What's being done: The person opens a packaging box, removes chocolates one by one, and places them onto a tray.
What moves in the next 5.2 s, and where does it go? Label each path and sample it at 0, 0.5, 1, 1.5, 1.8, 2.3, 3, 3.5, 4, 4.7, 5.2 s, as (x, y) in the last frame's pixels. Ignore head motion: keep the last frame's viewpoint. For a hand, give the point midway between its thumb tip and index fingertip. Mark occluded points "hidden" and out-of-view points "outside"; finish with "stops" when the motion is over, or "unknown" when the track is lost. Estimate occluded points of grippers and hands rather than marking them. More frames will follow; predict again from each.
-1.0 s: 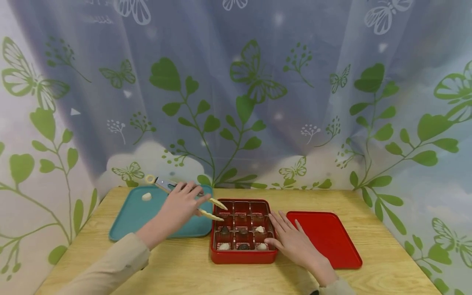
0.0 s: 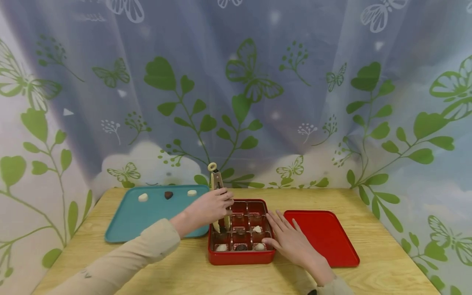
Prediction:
metal tongs with cream tips: (218, 199) (202, 198) (181, 202) (149, 200) (119, 200) (94, 200) (98, 200) (104, 200) (133, 198) (175, 194) (211, 198)
dark rounded chocolate: (222, 232) (225, 227) (221, 220) (195, 208) (168, 206) (139, 208) stops
left hand: (221, 205) (216, 207) (203, 208) (175, 200) (151, 199) (128, 200) (128, 201) (138, 196) (163, 196) (200, 195) (229, 203)

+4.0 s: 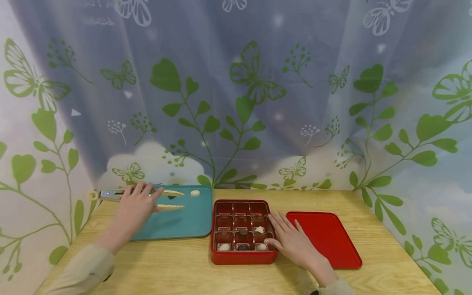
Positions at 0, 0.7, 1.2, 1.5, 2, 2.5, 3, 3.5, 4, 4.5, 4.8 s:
metal tongs with cream tips: (138, 197) (179, 194) (214, 198) (224, 198) (233, 199) (227, 200) (210, 196) (179, 188) (137, 189) stops
brown rectangular chocolate: (243, 232) (243, 232) (243, 232) (243, 232) (243, 232) (245, 230) (243, 216) (220, 201) (180, 199) (169, 202) (168, 207)
left hand: (167, 196) (203, 195) (231, 204) (237, 203) (239, 206) (237, 205) (227, 201) (201, 190) (166, 190) (158, 192) (160, 194)

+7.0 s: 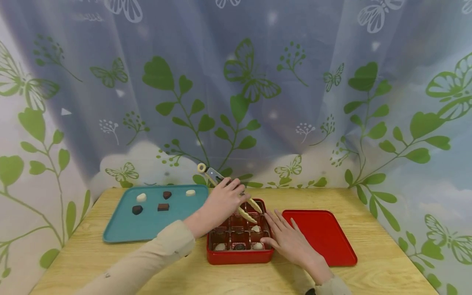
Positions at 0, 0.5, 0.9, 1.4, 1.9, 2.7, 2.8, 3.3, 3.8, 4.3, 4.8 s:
metal tongs with cream tips: (230, 193) (246, 197) (249, 200) (236, 197) (214, 188) (161, 181) (162, 183) (164, 185) (159, 192) (171, 207) (190, 214)
white triangular chocolate: (256, 229) (256, 229) (256, 229) (258, 224) (247, 209) (192, 197) (191, 199) (190, 202) stops
left hand: (243, 197) (253, 203) (255, 207) (248, 202) (231, 193) (184, 192) (183, 192) (185, 192) (185, 195) (196, 211) (207, 217)

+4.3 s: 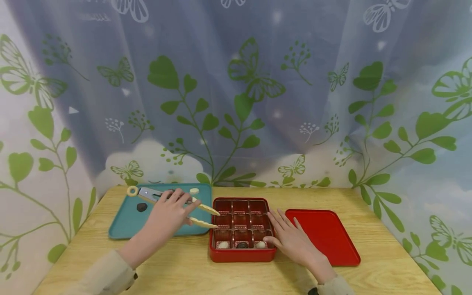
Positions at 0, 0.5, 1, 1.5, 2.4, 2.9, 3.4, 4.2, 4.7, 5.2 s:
metal tongs with cream tips: (176, 205) (194, 212) (210, 215) (214, 211) (199, 209) (176, 202) (124, 200) (98, 208) (118, 207) (161, 206)
white oval chocolate: (223, 245) (223, 245) (223, 245) (223, 245) (226, 236) (219, 219) (171, 211) (139, 224) stops
left hand: (200, 209) (211, 215) (218, 224) (221, 219) (215, 213) (200, 206) (154, 201) (129, 210) (149, 206) (190, 208)

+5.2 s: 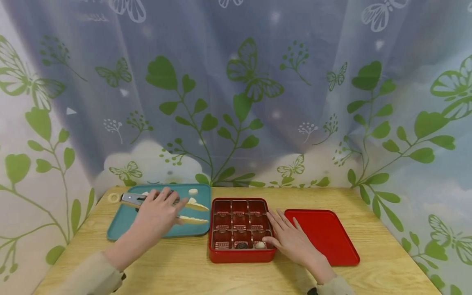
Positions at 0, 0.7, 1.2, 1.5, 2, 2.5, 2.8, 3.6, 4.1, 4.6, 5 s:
metal tongs with cream tips: (160, 206) (213, 216) (226, 218) (228, 218) (221, 214) (202, 210) (176, 202) (129, 204) (127, 207) (151, 208) (185, 207)
dark oval chocolate: (241, 245) (241, 245) (243, 243) (244, 242) (246, 239) (241, 225) (220, 213) (168, 216) (166, 222) stops
left hand: (189, 208) (231, 221) (235, 223) (239, 225) (234, 221) (223, 213) (202, 204) (156, 207) (157, 206) (180, 205) (210, 208)

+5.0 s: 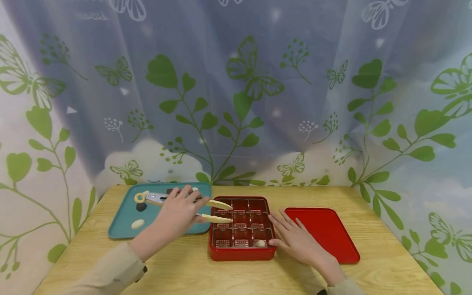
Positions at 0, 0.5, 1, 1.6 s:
metal tongs with cream tips: (186, 206) (228, 213) (253, 207) hidden
left hand: (211, 207) (245, 218) (260, 214) unknown

